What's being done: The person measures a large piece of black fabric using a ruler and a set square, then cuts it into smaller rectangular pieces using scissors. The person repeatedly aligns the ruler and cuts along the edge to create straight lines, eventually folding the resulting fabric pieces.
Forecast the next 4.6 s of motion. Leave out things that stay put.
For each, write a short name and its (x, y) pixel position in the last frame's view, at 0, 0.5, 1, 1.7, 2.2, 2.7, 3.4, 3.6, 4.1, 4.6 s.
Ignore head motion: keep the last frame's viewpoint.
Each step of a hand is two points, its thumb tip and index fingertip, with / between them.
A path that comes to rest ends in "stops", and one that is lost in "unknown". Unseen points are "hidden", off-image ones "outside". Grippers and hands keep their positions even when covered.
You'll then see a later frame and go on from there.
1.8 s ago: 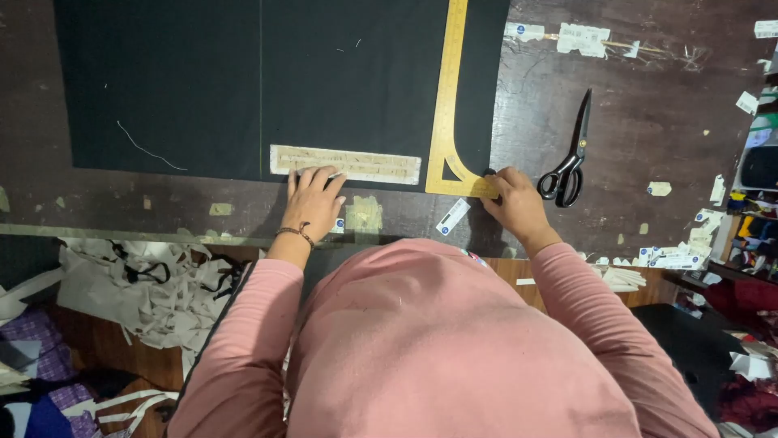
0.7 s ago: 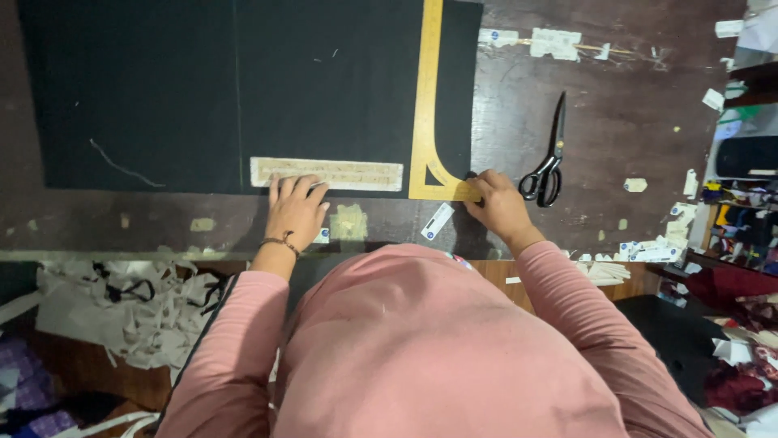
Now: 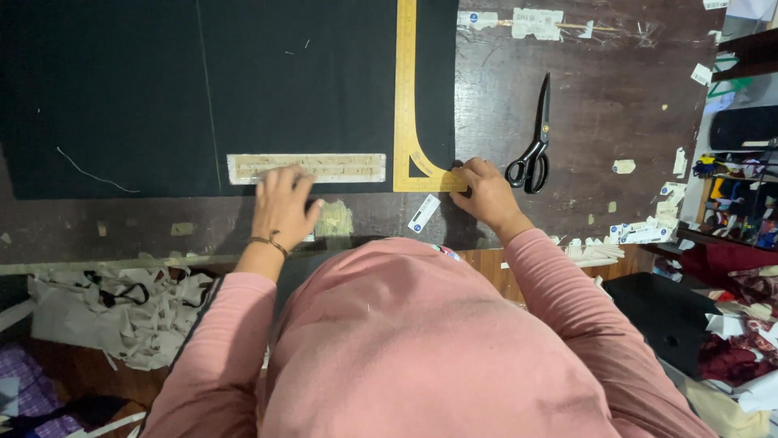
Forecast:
white and tan rectangular ruler: (306, 169) (305, 166) (305, 166) (305, 166) (305, 166) (305, 166) (301, 157) (297, 70) (298, 1) outside
yellow L-shaped set square: (405, 97) (407, 96) (404, 96) (404, 100) (404, 90) (404, 83) (406, 59) (406, 59) (406, 59) (406, 46)
left hand: (318, 202)/(312, 182) (407, 209)/(412, 200) (419, 205)/(416, 193) (418, 205)/(412, 194) (413, 201)/(413, 188) (411, 195)/(409, 179) (330, 181)/(326, 153) (330, 100)/(324, 73) (328, 32)/outside (328, 30)/(328, 3)
right hand: (454, 191)/(458, 175) (450, 158)/(453, 150) (398, 166)/(396, 157) (387, 159)/(389, 153) (389, 127)/(388, 124) (392, 13)/(395, 10) (460, 101)/(443, 98) (494, 125)/(483, 122) (493, 128)/(484, 122) (430, 177)/(432, 148)

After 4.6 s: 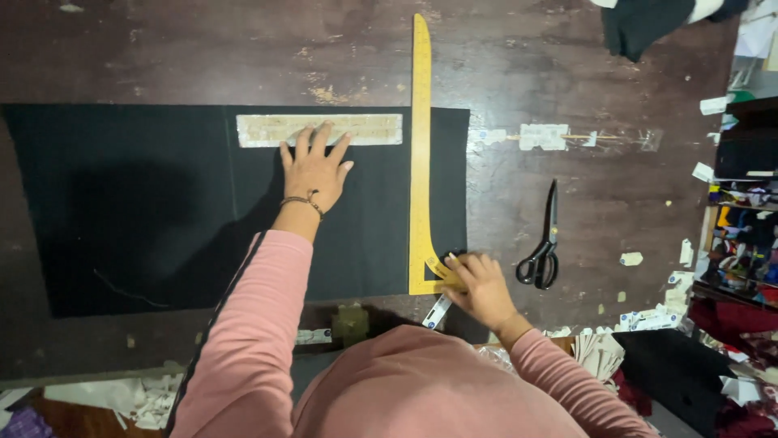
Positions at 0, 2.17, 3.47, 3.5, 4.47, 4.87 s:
yellow L-shaped set square: (421, 170) (570, 141) stops
black tailor's scissors: (548, 240) (526, 300) (221, 363) (222, 362) (228, 347) (214, 340)
left hand: (349, 164)/(349, 138) outside (202, 311)/(213, 275) (203, 311)/(214, 275) (208, 309)/(222, 274) (208, 308)/(222, 275)
right hand: (444, 289)/(446, 262) (513, 306)/(519, 300) (211, 384)/(234, 389) (210, 384)/(232, 389) (212, 368)/(234, 378) (200, 357)/(220, 369)

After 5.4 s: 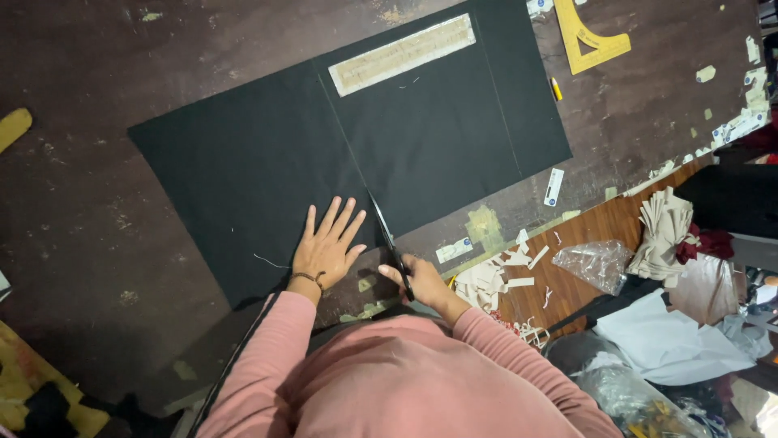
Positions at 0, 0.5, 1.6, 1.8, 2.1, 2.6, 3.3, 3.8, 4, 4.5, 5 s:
black tailor's scissors: (391, 243) (382, 222) (360, 174) (357, 168) (351, 160) (341, 131) (327, 107) (472, 214) (562, 230) (546, 205) (539, 211)
large black fabric piece: (265, 180) (265, 180) (265, 180) (265, 180) (265, 180) (265, 180) (265, 180) (242, 182) (253, 186) stops
left hand: (365, 247)/(365, 213) (364, 246)/(364, 212) (361, 244)/(360, 210) (361, 242)/(360, 208) (360, 244)/(360, 211) (357, 241)/(358, 208) (358, 242)/(357, 208) (373, 235)/(370, 210) (443, 206)/(444, 184) (522, 165)/(515, 128) (525, 169)/(517, 127)
right hand: (376, 270)/(395, 283) (366, 247)/(386, 262) (351, 199)/(368, 216) (345, 189)/(363, 207) (338, 181)/(358, 199) (325, 154)/(349, 176) (311, 129)/(337, 149) (463, 230)/(466, 247) (548, 242)/(545, 262) (548, 226)/(547, 233) (537, 232)/(545, 243)

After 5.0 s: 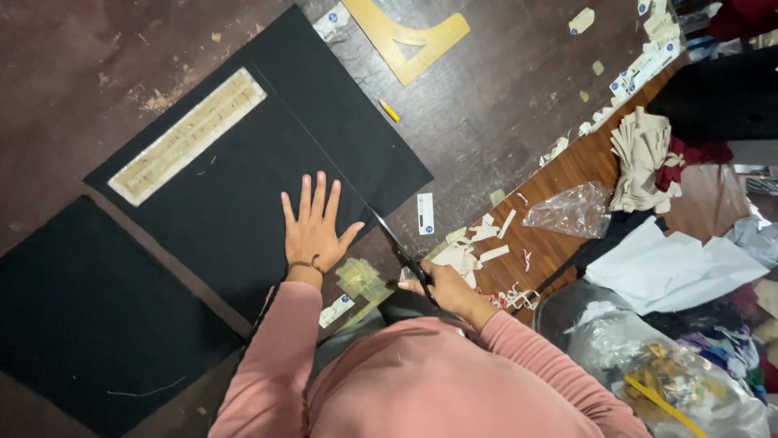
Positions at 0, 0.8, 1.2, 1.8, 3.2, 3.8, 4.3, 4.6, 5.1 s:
black tailor's scissors: (402, 253) (383, 231) (372, 217) (365, 205) (329, 166) (315, 152) (304, 134) (291, 120) (279, 104)
right hand: (398, 283)/(418, 284) (373, 262)/(400, 266) (365, 248)/(389, 255) (364, 242)/(383, 245) (332, 202)/(345, 204) (310, 179)/(328, 188) (300, 168)/(320, 175) (277, 148)/(311, 164) (265, 132)/(299, 146)

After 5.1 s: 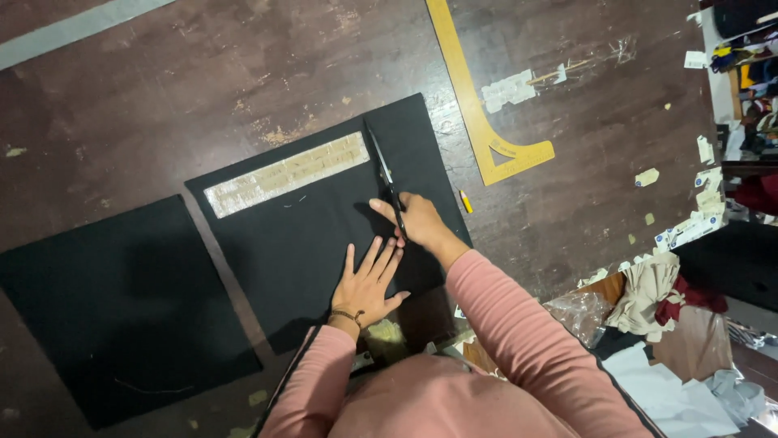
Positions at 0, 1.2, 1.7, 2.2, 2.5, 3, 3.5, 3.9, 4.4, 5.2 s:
black tailor's scissors: (389, 180) (675, 126) (565, 206) (555, 216) stops
large black fabric piece: (136, 309) (138, 317) (142, 313) (133, 317) (126, 332) (98, 315) (75, 275) (87, 314) (109, 323) (130, 308)
narrow black fabric strip: (422, 179) (602, 133) (608, 156) stops
left hand: (408, 291)/(402, 248) (280, 367)/(258, 354) (247, 386)/(247, 375) (236, 384)/(236, 379) (194, 412)/(187, 391) outside outside/(104, 417) outside outside/(101, 432) (120, 422)/(107, 425)
right hand: (372, 202)/(391, 219) (622, 171)/(663, 157) (529, 240)/(554, 251) (271, 386)/(261, 375) (238, 376)/(235, 375) (124, 249)/(112, 254) (220, 397)/(218, 384) (233, 429)/(238, 425) (245, 384)/(256, 373) (258, 366)/(272, 356)

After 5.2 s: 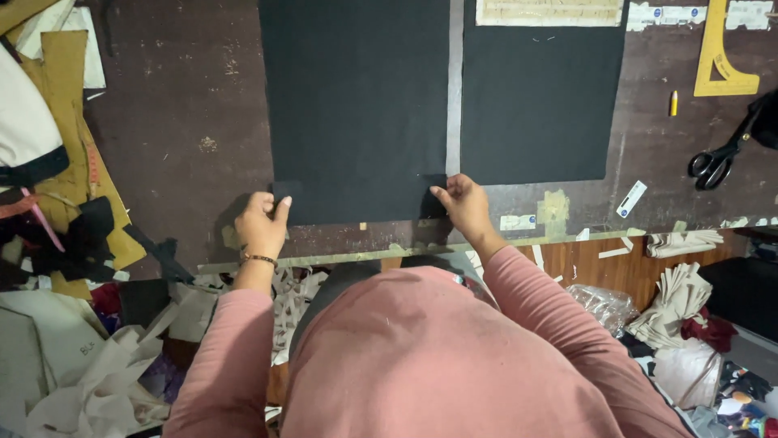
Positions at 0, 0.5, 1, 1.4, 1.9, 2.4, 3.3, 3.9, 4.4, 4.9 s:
white and tan rectangular ruler: (550, 11) (550, 11) (516, 4) (369, 205) (366, 204) (363, 207) (362, 207) (362, 126) stops
large black fabric piece: (356, 83) (357, 78) (357, 78) (357, 78) (358, 104) stops
left hand: (286, 202)/(271, 202) (337, 234)/(333, 214) (360, 237)/(354, 218) (291, 228)/(280, 219) (302, 224)/(288, 218) (295, 220)/(286, 215) (288, 220)/(278, 211) (287, 216)/(272, 212) (284, 217)/(274, 215) (281, 219)/(274, 220)
right hand: (436, 191)/(447, 189) (519, 58)/(518, 45) (538, 12)/(529, 7) (346, 195)/(342, 185) (445, 201)/(451, 199) (438, 210)/(442, 211) (431, 210)/(441, 214) (451, 189)/(455, 188) (440, 212)/(449, 207) (446, 214)/(448, 215)

